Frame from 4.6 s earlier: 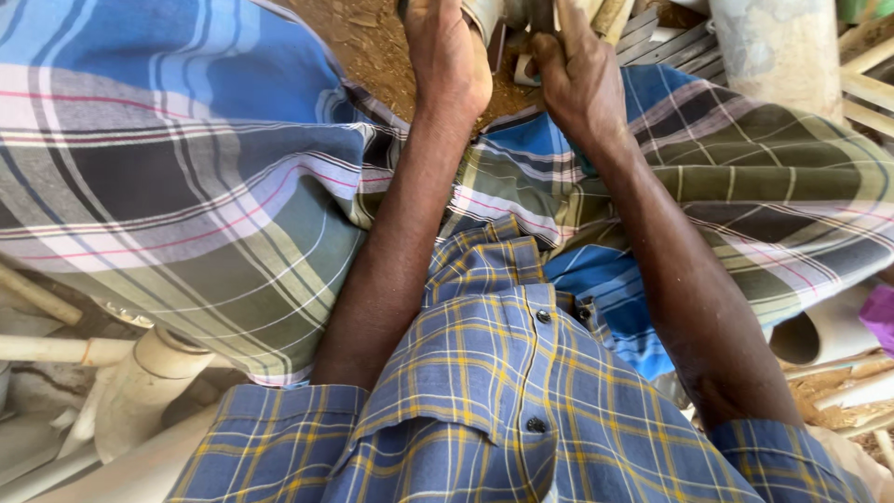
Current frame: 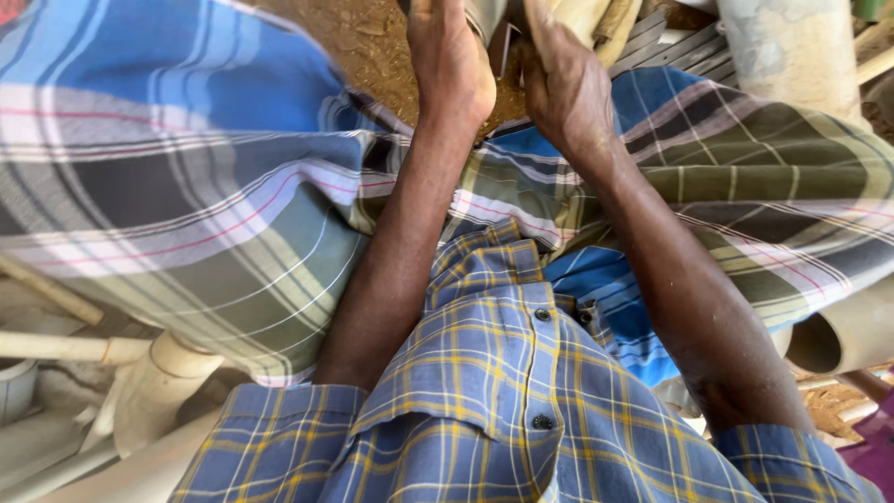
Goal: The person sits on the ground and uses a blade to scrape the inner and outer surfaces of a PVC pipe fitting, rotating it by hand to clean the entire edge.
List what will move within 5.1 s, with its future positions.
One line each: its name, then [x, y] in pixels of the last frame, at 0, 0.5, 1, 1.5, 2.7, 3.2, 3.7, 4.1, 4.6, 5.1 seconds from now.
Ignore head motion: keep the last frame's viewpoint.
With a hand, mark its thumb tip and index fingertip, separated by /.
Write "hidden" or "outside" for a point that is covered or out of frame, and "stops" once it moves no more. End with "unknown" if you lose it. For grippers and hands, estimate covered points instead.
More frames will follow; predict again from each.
grey PVC pipe fitting: hidden [484, 9] [474, 6] [477, 3] outside [469, 0] [483, 7] [494, 12] [531, 11] [547, 15]
blade with teal handle: [531, 36] [529, 29] [516, 40] [520, 36] [508, 49] [504, 43] [579, 83] [577, 83] [590, 78] [597, 81]
right hand: [527, 53]/outside [526, 46]/[526, 5] [517, 61]/outside [529, 58]/[530, 9] [515, 64]/[518, 0] [514, 64]/[511, 2] [566, 5]/[574, 4] [569, 8]/[561, 13] outside/[582, 11] outside/[596, 21]

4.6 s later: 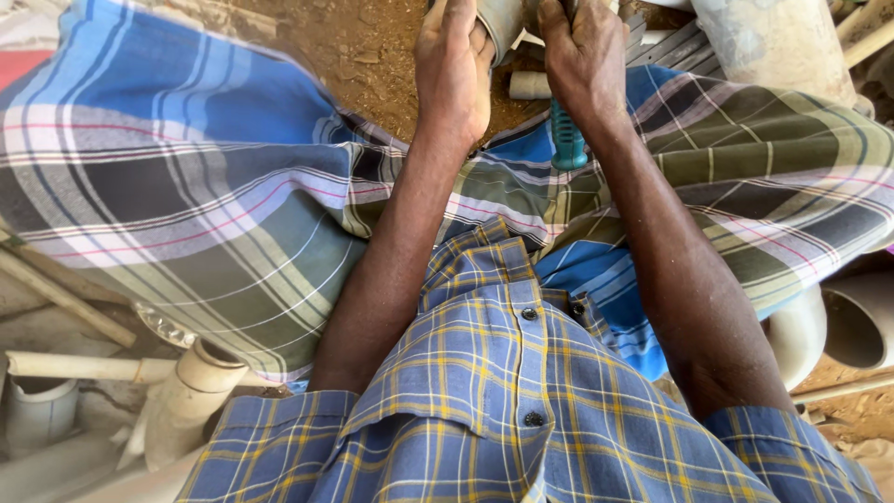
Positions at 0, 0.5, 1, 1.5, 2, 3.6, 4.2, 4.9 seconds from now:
grey PVC pipe fitting: [503, 20] [520, 22] [507, 23] [502, 20] [508, 30] hidden outside outside
blade with teal handle: [566, 77] [576, 79] [580, 80] [577, 79] [584, 77] [568, 37] [562, 35] [512, 53]
left hand: outside [501, 27]/outside [533, 47]/[519, 24] [518, 32]/[517, 14] outside unknown
right hand: outside/[552, 15] outside/[569, 23] outside/[573, 29] outside/[563, 25] outside/[573, 21] [540, 6]/outside [535, 6]/outside [489, 45]/[496, 26]

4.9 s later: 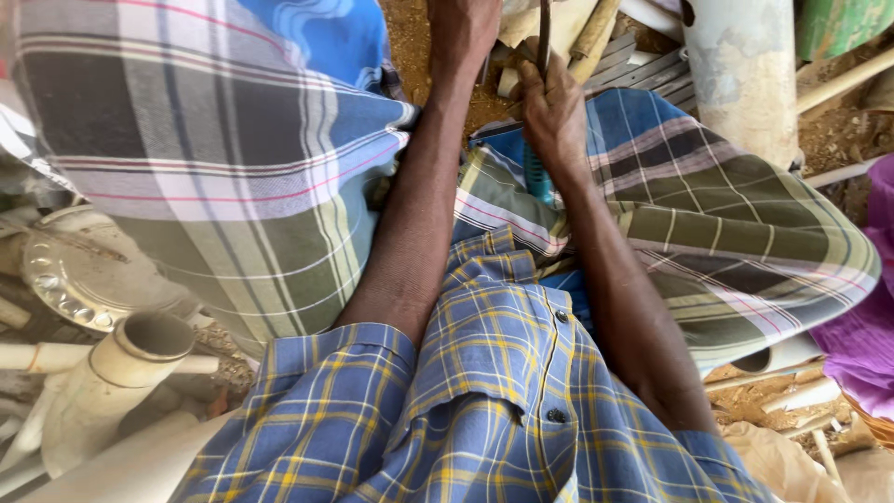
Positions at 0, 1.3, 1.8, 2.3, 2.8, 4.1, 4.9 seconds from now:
grey PVC pipe fitting: [517, 7] [525, 5] outside outside [502, 5] [504, 8] [492, 16]
blade with teal handle: [542, 77] [551, 84] [549, 57] [544, 69] [561, 52] [550, 60] [532, 71]
right hand: [527, 63]/[532, 45] [545, 57]/[541, 66] [530, 48]/[524, 69] [533, 69]/[529, 78] [548, 36]/[540, 35] [539, 57]/[540, 46] [521, 59]/[507, 55]

